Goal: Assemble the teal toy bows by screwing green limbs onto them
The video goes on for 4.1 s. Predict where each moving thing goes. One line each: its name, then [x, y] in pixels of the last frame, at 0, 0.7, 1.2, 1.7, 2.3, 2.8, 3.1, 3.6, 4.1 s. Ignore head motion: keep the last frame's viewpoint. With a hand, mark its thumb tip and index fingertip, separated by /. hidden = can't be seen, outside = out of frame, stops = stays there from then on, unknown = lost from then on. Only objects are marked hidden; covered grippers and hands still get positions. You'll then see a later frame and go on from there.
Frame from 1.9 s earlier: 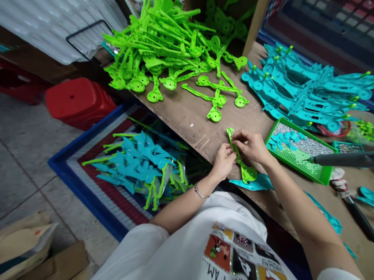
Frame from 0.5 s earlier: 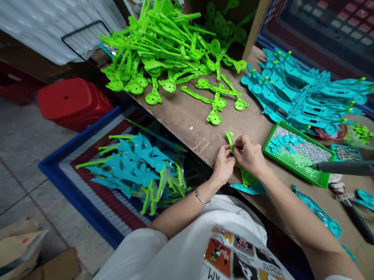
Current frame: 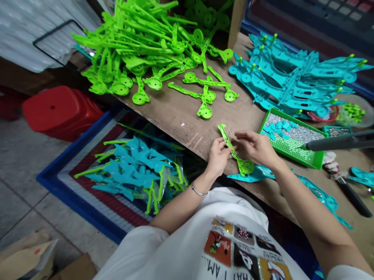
teal toy bow body: [288, 177] [288, 177] [288, 177] [288, 177] [288, 177] [297, 182] stops
left hand: [236, 147]/[227, 140] [240, 156]/[228, 141] [241, 158]/[225, 136] [241, 158]/[225, 134] [237, 157]/[228, 137] [250, 183]/[253, 165] [250, 183]/[253, 169] [252, 182]/[258, 168] [251, 182]/[259, 170]
right hand: [242, 141]/[234, 138] [243, 166]/[238, 165] [248, 165]/[247, 166] [249, 171]/[245, 170] [253, 168]/[250, 169] [260, 168]/[256, 168] [260, 169]/[259, 170] [268, 172]/[258, 171] [268, 171]/[262, 170]

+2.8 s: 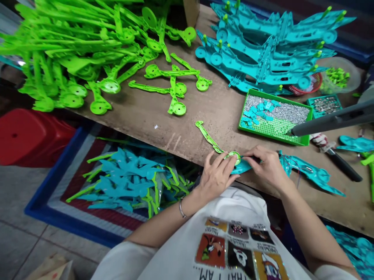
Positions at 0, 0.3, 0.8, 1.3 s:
left hand: [238, 174]/[237, 156] [238, 174]/[239, 160] [240, 173]/[244, 158] [239, 173]/[246, 159]
right hand: [245, 157]/[242, 158] [247, 158]/[246, 159] [255, 160]/[244, 160] [255, 159]/[249, 159]

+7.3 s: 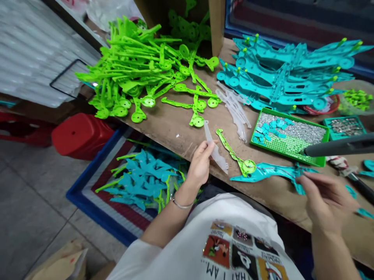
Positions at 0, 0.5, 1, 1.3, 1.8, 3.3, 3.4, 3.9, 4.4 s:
single translucent plastic blade: [215, 152] [227, 156] [225, 157] [228, 158] stops
green limb cover half: [195, 92] [195, 92] [195, 92] [195, 92] [195, 92] [195, 92] [195, 92] [188, 100] [182, 83]
green limb half with round end: [196, 107] [196, 107] [196, 107] [196, 107] [196, 107] [193, 105] [194, 107] [178, 103] [177, 111]
left hand: [214, 142]/[215, 143] [227, 151]/[219, 143] [224, 153]/[217, 144] [228, 153]/[218, 141] [230, 151]/[218, 134] [202, 121]/[194, 109] [200, 122]/[190, 109] [187, 115]/[187, 100] [191, 99]/[195, 91]
right hand: [296, 177]/[299, 172] [251, 166]/[245, 162] [240, 158]/[238, 157] stops

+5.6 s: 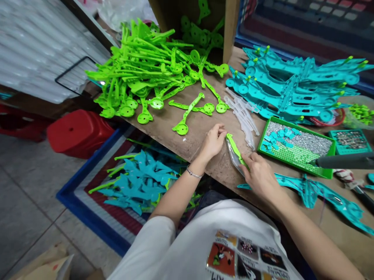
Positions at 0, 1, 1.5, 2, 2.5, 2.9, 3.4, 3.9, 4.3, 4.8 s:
single translucent plastic blade: [235, 159] [235, 162] [238, 164] [236, 159] [235, 159] [237, 160] [239, 162] [238, 164] [240, 167] [242, 172]
green limb cover half: [238, 153] [239, 157] [242, 161] [243, 159] [242, 158] [244, 159] [245, 160] [242, 162] [244, 163] [246, 167]
left hand: [226, 133]/[226, 126] [232, 135]/[229, 132] [235, 142]/[231, 141] [255, 173]/[247, 163] [257, 175]/[245, 161] [259, 176]/[246, 165] [264, 185]/[248, 165] [249, 161]/[240, 157] [248, 156]/[240, 154] [235, 138]/[235, 142]
right hand: [241, 164]/[240, 156] [236, 157]/[235, 147] [236, 158]/[233, 158] [237, 158]/[233, 156] [238, 158]/[231, 153] [257, 173]/[250, 167] [262, 180]/[252, 173] [260, 181]/[251, 175] [244, 171]/[244, 172] [244, 173]/[245, 173]

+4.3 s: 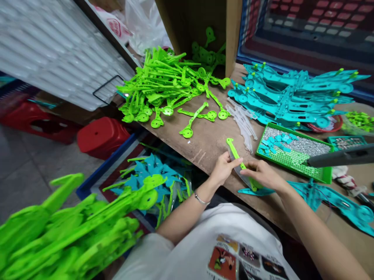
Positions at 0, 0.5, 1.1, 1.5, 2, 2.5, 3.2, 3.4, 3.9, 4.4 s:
green limb cover half: [241, 163] [243, 168] [244, 167] [245, 166] [246, 167] [247, 166] [244, 164] [246, 165] stops
gray electric screwdriver: [344, 157] [344, 157] [344, 157] [344, 157] [344, 157] [344, 157] [344, 157] [344, 157] [344, 157] [356, 145]
left hand: [244, 156]/[239, 156] [233, 140]/[234, 145] [233, 139]/[236, 144] [243, 151]/[238, 148] [236, 149]/[231, 144] [209, 146]/[205, 137] [227, 153]/[222, 137] [229, 154]/[223, 137] [223, 140]/[217, 128] [232, 152]/[225, 144]
right hand: [241, 171]/[242, 173] [241, 173]/[243, 174] [244, 173]/[243, 172] [244, 172]/[243, 169] [246, 170]/[248, 170] [245, 169]/[247, 167] [244, 164]/[244, 161] [251, 165]/[251, 161] [278, 166]/[278, 165] [314, 148]/[339, 134]

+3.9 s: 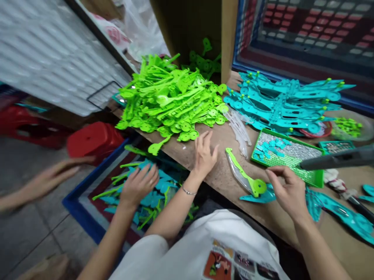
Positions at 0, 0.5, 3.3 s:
left hand: [219, 147]/[213, 135] [228, 158]/[221, 150] [255, 200]/[261, 183]
right hand: [272, 173]/[273, 171] [306, 155]/[328, 141] unknown

